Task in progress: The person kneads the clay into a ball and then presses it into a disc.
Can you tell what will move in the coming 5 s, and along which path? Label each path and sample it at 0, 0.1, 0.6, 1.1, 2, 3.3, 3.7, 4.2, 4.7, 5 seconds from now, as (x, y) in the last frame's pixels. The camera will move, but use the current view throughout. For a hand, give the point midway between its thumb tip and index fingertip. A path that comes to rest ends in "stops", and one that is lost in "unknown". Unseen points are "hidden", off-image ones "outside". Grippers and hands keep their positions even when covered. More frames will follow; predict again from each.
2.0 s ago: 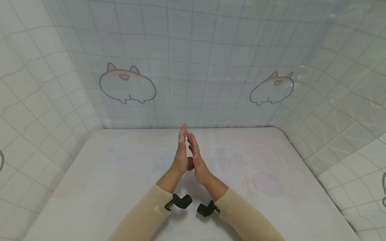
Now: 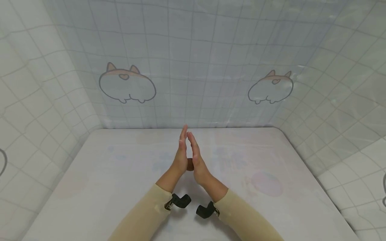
left hand: (178, 133) (180, 134) (185, 141) (178, 138) (181, 136) (177, 139) (175, 133) (181, 137) (187, 146) (184, 146)
right hand: (188, 145) (188, 145) (191, 136) (189, 135) (190, 142) (189, 137) (186, 143) (191, 142) (198, 134) (194, 138)

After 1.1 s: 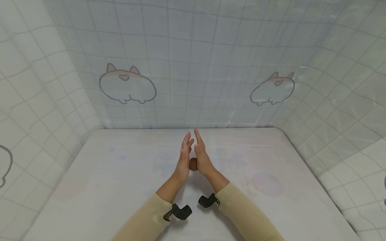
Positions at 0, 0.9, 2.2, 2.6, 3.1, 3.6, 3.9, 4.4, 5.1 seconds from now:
brown clay ball: (194, 164) (192, 166) (193, 164) (191, 163) (193, 165) (198, 167) (197, 169) (193, 171) (196, 172)
left hand: (180, 141) (183, 137) (179, 141) (177, 135) (183, 139) (189, 147) (186, 148) (176, 143) (186, 147)
right hand: (190, 137) (192, 144) (190, 139) (188, 145) (193, 144) (200, 137) (195, 140) (188, 150) (196, 147)

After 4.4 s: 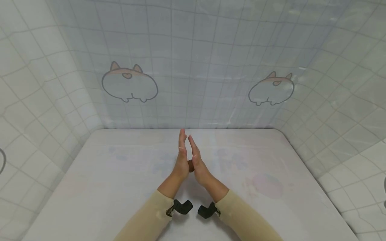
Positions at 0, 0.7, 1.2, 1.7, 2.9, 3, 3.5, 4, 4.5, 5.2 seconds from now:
left hand: (175, 138) (186, 143) (186, 144) (179, 138) (186, 143) (186, 143) (182, 142) (179, 137) (187, 142) (189, 146)
right hand: (187, 146) (194, 142) (195, 135) (190, 140) (197, 135) (197, 134) (193, 138) (190, 146) (196, 141) (201, 133)

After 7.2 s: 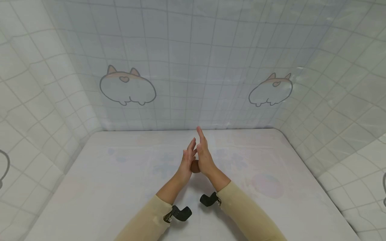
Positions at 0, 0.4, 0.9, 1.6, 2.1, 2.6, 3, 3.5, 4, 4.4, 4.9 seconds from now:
left hand: (184, 144) (179, 140) (179, 138) (192, 150) (186, 147) (176, 140) (177, 136) (188, 146) (173, 138) (176, 139) (188, 146)
right hand: (194, 136) (190, 143) (190, 150) (204, 138) (196, 138) (189, 147) (189, 150) (194, 142) (189, 148) (190, 151) (197, 141)

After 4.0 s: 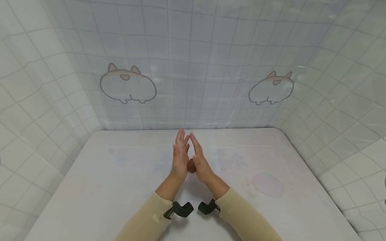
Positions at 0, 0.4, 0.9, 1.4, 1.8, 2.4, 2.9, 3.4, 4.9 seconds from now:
left hand: (172, 136) (175, 136) (187, 144) (176, 138) (174, 136) (181, 140) (178, 140) stops
right hand: (188, 145) (189, 148) (196, 138) (191, 140) (188, 145) (193, 141) (189, 141) (187, 148) (187, 144)

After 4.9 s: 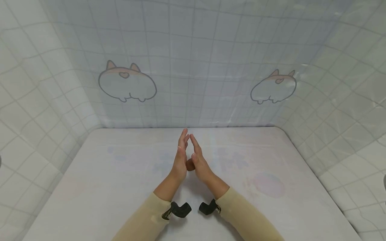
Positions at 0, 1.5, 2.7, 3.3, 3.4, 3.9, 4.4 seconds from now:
brown clay ball: (191, 165) (195, 168) (194, 167) (193, 168) (191, 167) (193, 169) (198, 169)
left hand: (177, 138) (185, 145) (185, 141) (177, 138) (176, 137) (183, 142) (188, 148)
right hand: (187, 144) (193, 140) (193, 142) (188, 147) (187, 149) (190, 148) (197, 138)

